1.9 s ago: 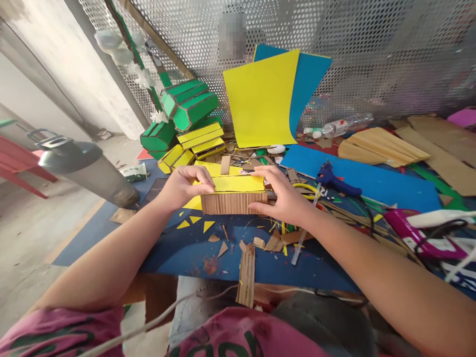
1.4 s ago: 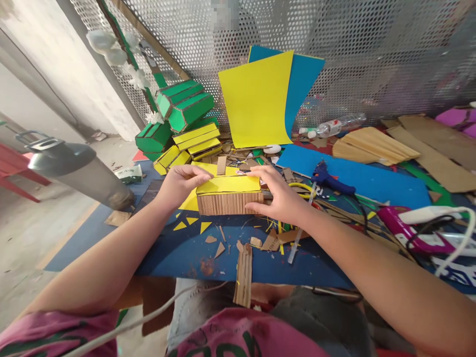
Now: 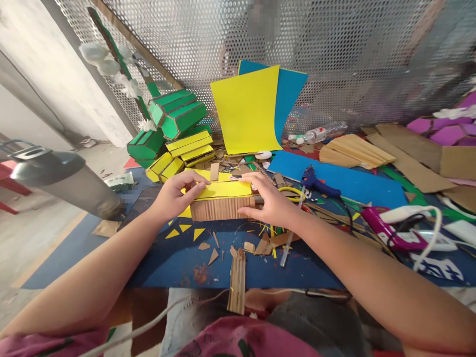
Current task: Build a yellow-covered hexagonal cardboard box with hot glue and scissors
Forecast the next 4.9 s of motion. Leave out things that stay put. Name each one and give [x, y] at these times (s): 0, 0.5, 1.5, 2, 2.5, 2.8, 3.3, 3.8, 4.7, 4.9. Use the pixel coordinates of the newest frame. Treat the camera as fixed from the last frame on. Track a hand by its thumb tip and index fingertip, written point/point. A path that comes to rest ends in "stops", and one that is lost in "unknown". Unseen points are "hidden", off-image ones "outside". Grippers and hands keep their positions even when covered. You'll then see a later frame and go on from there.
left hand: [206, 186]/[208, 187] [202, 182]/[200, 194] [192, 242]/[181, 218] [196, 254]/[185, 225] [169, 181]/[201, 230] [195, 185]/[194, 249] [210, 198]/[210, 282] [224, 203]/[225, 299] [223, 204]/[246, 288] [222, 203]/[252, 285]
right hand: [239, 210]/[237, 182] [239, 210]/[237, 183] [238, 209]/[237, 182] [239, 209]/[237, 182] [239, 207]/[239, 181] [239, 206]/[239, 181] [222, 216]/[218, 212] [224, 217]/[219, 222] stops

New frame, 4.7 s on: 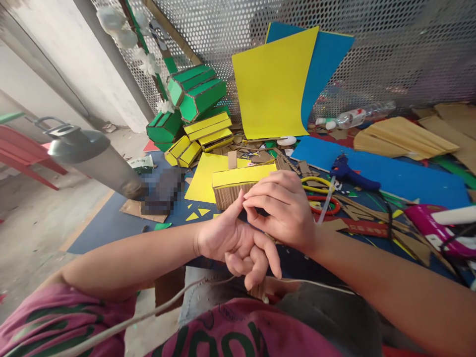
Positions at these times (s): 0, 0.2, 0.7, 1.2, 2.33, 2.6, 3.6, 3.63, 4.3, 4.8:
left hand: [246, 190]/[274, 279] [244, 190]/[280, 277] [247, 188]/[284, 274] [247, 188]/[287, 274] [241, 184]/[283, 277] [241, 184]/[272, 285] [247, 193]/[249, 188] [246, 193]/[249, 188] [236, 184]/[233, 185] [234, 182]/[230, 184]
right hand: [249, 201]/[244, 209] [249, 201]/[246, 209] [249, 201]/[248, 210] [249, 201]/[246, 208] [255, 204]/[254, 208] [255, 205]/[262, 210] [253, 194]/[246, 193] [253, 194]/[245, 192] [245, 221]/[231, 187] [251, 216]/[238, 192]

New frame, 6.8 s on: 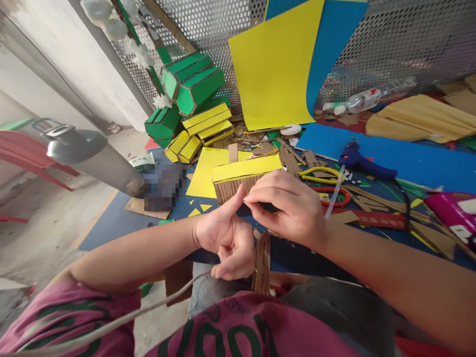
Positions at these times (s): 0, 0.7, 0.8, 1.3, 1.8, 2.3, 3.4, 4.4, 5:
left hand: [244, 184]/[214, 271] [245, 181]/[226, 271] [244, 181]/[226, 271] [239, 181]/[225, 271] [242, 181]/[227, 273] [242, 181]/[225, 274] [238, 181]/[227, 273] [240, 181]/[229, 276] [239, 182]/[220, 277]

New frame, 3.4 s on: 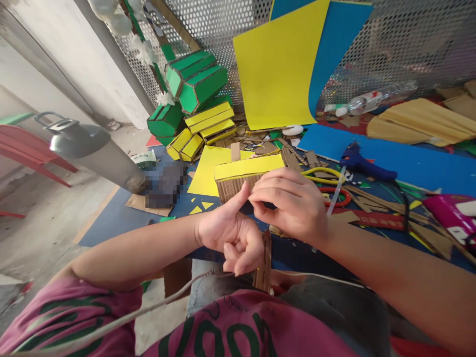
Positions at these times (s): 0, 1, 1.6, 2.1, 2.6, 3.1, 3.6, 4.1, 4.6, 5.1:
left hand: [241, 179]/[231, 270] [244, 179]/[233, 272] [243, 180]/[224, 273] [233, 170]/[222, 249] [230, 159]/[229, 146] [238, 187]/[242, 161] [237, 180]/[241, 157] stops
right hand: [253, 197]/[251, 204] [253, 198]/[250, 204] [255, 197]/[252, 203] [259, 198]/[258, 204] [268, 195]/[269, 201] [273, 178]/[270, 159] [218, 278]/[200, 255] [209, 266]/[204, 255] [201, 257]/[204, 260] [196, 256]/[202, 258]

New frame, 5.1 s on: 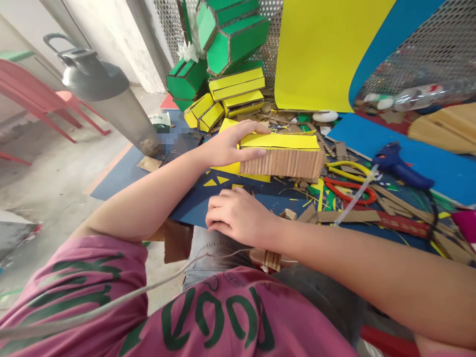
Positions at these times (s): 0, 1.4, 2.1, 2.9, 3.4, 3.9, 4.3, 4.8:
left hand: [268, 156]/[271, 135] [268, 159]/[273, 135] [266, 161]/[272, 136] [265, 160]/[272, 135] [264, 159]/[272, 136] [263, 158]/[271, 136] [264, 147]/[271, 132] [261, 165]/[273, 128]
right hand: [208, 226]/[213, 229] [213, 205]/[215, 209] [227, 221]/[229, 229] [227, 200]/[229, 205] [234, 194]/[233, 190] [274, 183]/[272, 176] [292, 176]/[299, 128] [296, 178]/[309, 128]

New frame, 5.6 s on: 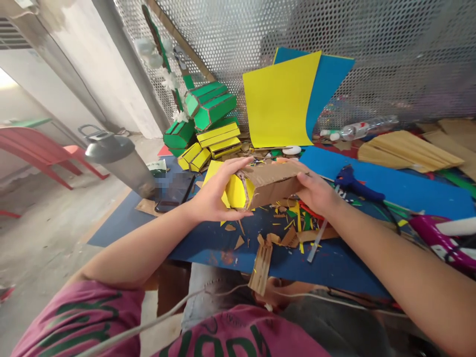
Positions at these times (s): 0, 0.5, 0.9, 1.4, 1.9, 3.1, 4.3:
yellow-covered hexagonal cardboard box: [265, 184] [254, 183] [254, 184] [253, 178] [256, 181] [260, 183] [258, 185]
left hand: [251, 221]/[251, 159] [250, 207]/[255, 165] [254, 214]/[258, 165] [249, 213]/[246, 154] [249, 215]/[250, 160] [238, 179]/[234, 183] [235, 171]/[229, 181]
right hand: [293, 171]/[278, 160] [273, 182]/[272, 161] [273, 183]/[269, 164] [269, 188]/[273, 163] [269, 193]/[273, 164] [272, 192]/[273, 166] [274, 193]/[272, 169]

